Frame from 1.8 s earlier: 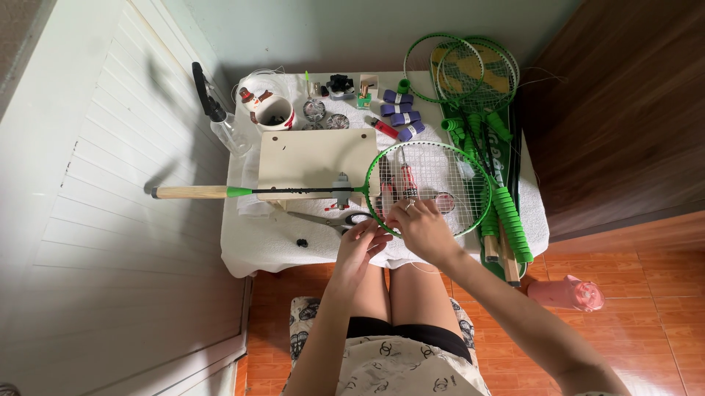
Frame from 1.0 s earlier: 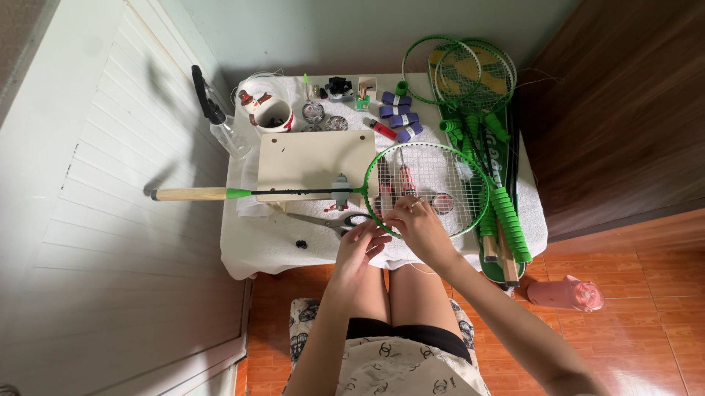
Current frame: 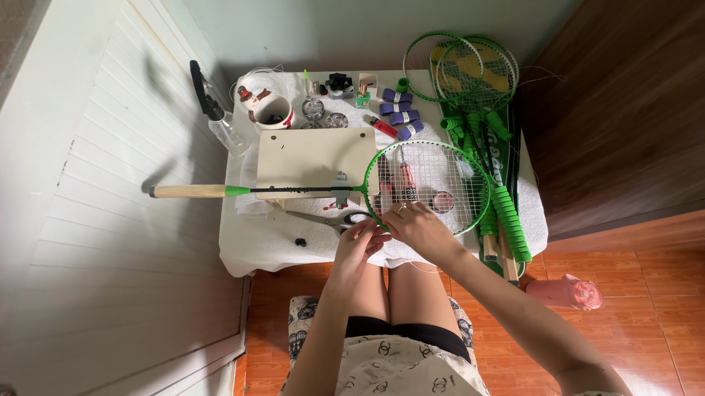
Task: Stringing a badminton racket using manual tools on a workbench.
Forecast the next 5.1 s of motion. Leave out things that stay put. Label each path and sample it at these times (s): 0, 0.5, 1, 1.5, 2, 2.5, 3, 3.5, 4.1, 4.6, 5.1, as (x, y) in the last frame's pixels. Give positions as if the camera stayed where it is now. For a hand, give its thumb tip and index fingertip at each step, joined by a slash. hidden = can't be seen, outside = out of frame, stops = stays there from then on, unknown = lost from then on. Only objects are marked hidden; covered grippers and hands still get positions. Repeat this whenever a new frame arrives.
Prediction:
red and black utility knife: (386, 185) (386, 185) (386, 185) (386, 185) (386, 185) (386, 185) (386, 185) (380, 192) (395, 237) (398, 284) (402, 274)
white racket string: (388, 232) (388, 231) (389, 232) (387, 232) (388, 233) (383, 236) (386, 258) (380, 264) (376, 261) (370, 253) (364, 252)
left hand: (372, 223)/(381, 223) (370, 222)/(380, 222) (371, 223)/(380, 222) (371, 226)/(379, 222) (371, 227)/(379, 224) (375, 234)/(382, 233) (383, 249)/(387, 251) (368, 259)/(373, 261) (368, 258)/(373, 261) (357, 245)/(364, 246) (353, 249)/(360, 250)
right hand: (390, 229)/(389, 218) (401, 222)/(396, 217) (392, 225)/(389, 215) (390, 223)/(391, 216) (393, 227)/(393, 218) (392, 240)/(389, 221) (399, 281)/(391, 271) (369, 216)/(383, 190) (412, 253)/(402, 263) (411, 305)/(406, 313) (410, 295)/(410, 306)

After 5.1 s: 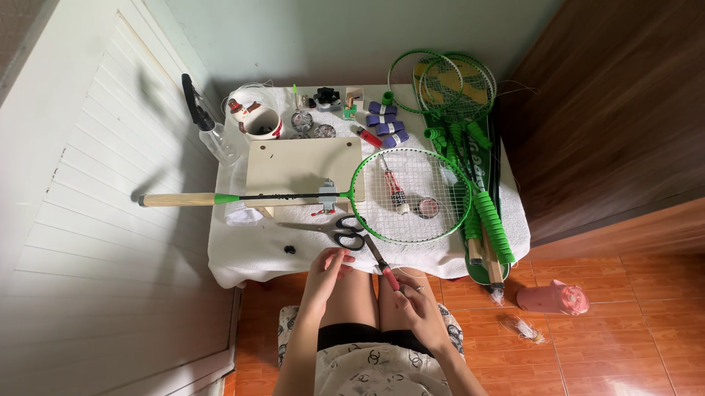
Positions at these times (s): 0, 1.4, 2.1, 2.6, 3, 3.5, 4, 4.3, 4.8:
red and black utility knife: (387, 272) (400, 296) (393, 267) (394, 270) (402, 267) (412, 264) (398, 261) stops
white racket string: (352, 255) (360, 217) (362, 216) (363, 217) (364, 210) (368, 220) stops
left hand: (342, 252)/(349, 253) (359, 165)/(353, 173) stops
right hand: (397, 295)/(398, 307) (406, 308)/(403, 297) (401, 278)/(396, 271) (401, 281)/(399, 271) (350, 393)/(348, 385) (419, 278)/(415, 270) (406, 270)/(401, 263) (404, 273)/(401, 264) (403, 271)/(409, 267)

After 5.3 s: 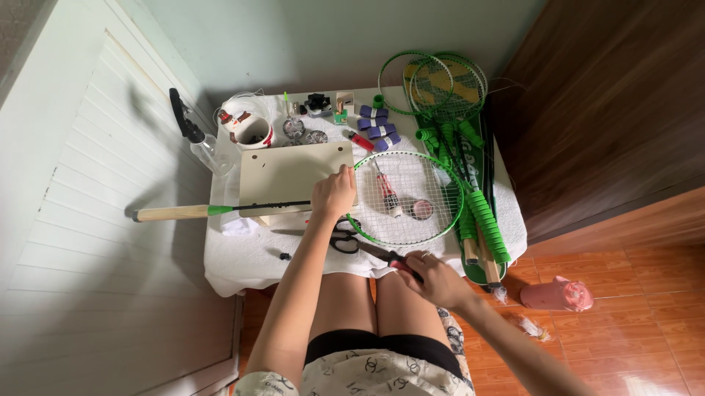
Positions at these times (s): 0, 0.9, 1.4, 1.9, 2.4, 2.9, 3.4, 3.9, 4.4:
red and black utility knife: (393, 261) (389, 228) (395, 240) stops
white racket string: (357, 218) (402, 280) (401, 278) (379, 263) (377, 263) (376, 261) (376, 261) (363, 211) (363, 213)
left hand: (350, 170)/(345, 178) (346, 201)/(345, 188) (363, 253)/(361, 244) (362, 242)/(367, 241) (363, 245)/(367, 244) (362, 249)/(367, 249) (361, 249)/(369, 250) (368, 254)/(370, 250) (350, 247)/(360, 253)
right hand: (399, 272)/(403, 265) (390, 238)/(401, 222) (393, 231)/(375, 224) (372, 211)/(364, 211) (379, 197)/(366, 194) (367, 205)/(359, 210) (363, 191)/(356, 194) (359, 161)/(357, 159) (361, 162)/(363, 169)

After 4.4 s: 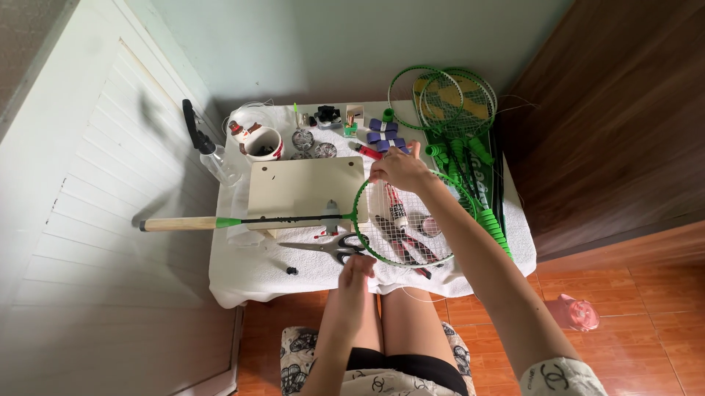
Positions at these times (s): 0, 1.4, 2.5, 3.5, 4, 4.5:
white racket string: (372, 224) (368, 247) (369, 260) stops
left hand: (360, 261)/(371, 267) (354, 247)/(356, 260) (354, 256)/(363, 255) (369, 258)/(369, 255) stops
right hand: (373, 175)/(375, 181) (383, 216)/(370, 218) (380, 273)/(370, 266) (383, 271)/(377, 264) (380, 266)/(375, 261) (382, 265)/(375, 262)

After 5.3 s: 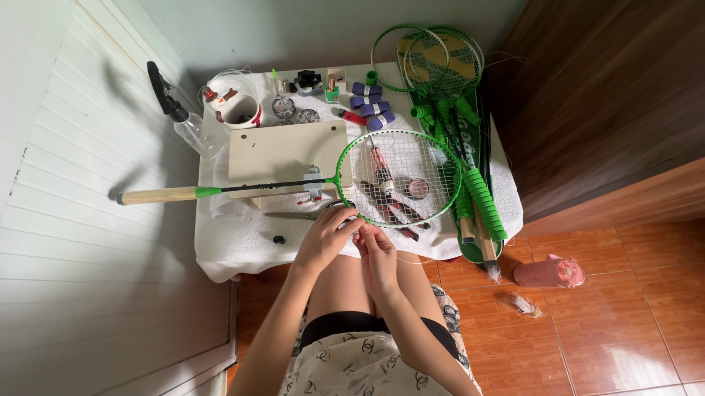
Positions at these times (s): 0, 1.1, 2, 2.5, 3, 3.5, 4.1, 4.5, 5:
white racket string: (363, 225) (365, 224) (363, 225) (364, 224) (364, 224) (374, 238) (373, 240) (380, 226) (369, 227)
left hand: (351, 229)/(359, 218) (355, 227)/(359, 219) (353, 223)/(357, 213) (355, 222)/(360, 210) (354, 221)/(361, 211) (352, 223)/(361, 212) (365, 224)/(362, 217) (357, 225)/(361, 215) (355, 220)/(343, 210)
right hand: (367, 229)/(362, 224) (365, 227)/(360, 223) (365, 225)/(362, 226) (367, 225)/(362, 225) (369, 224)/(363, 225) (364, 226)/(364, 225) (372, 247)/(379, 245) (389, 231)/(393, 223) (377, 231)/(374, 230)

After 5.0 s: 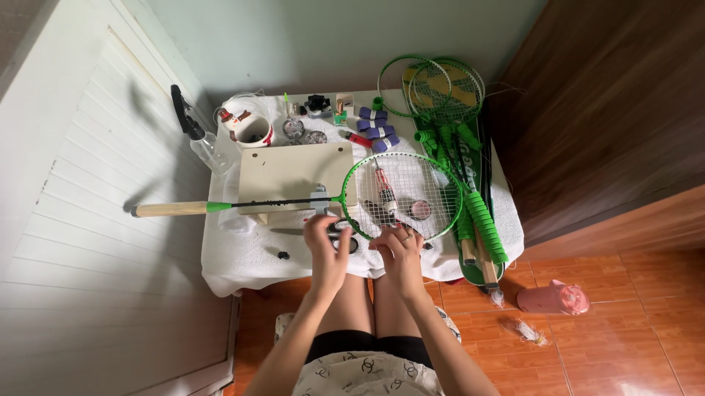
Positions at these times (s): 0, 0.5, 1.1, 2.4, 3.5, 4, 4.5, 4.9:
white racket string: (369, 242) (365, 244) (376, 255) (370, 245) (372, 247) (373, 246) (373, 246) (370, 241)
left hand: (355, 235)/(344, 225) (354, 226)/(365, 236) (365, 244)/(368, 246) (364, 245)/(368, 246) (367, 243)/(375, 248) (368, 242)/(374, 249) (368, 242)/(373, 251) (358, 233)/(365, 235)
right hand: (377, 246)/(374, 245) (371, 254)/(369, 255) (378, 269)/(382, 259) (372, 253)/(369, 251) (371, 251)/(368, 250) (373, 251)/(370, 250) (375, 249)/(372, 249) (379, 247)/(384, 236)

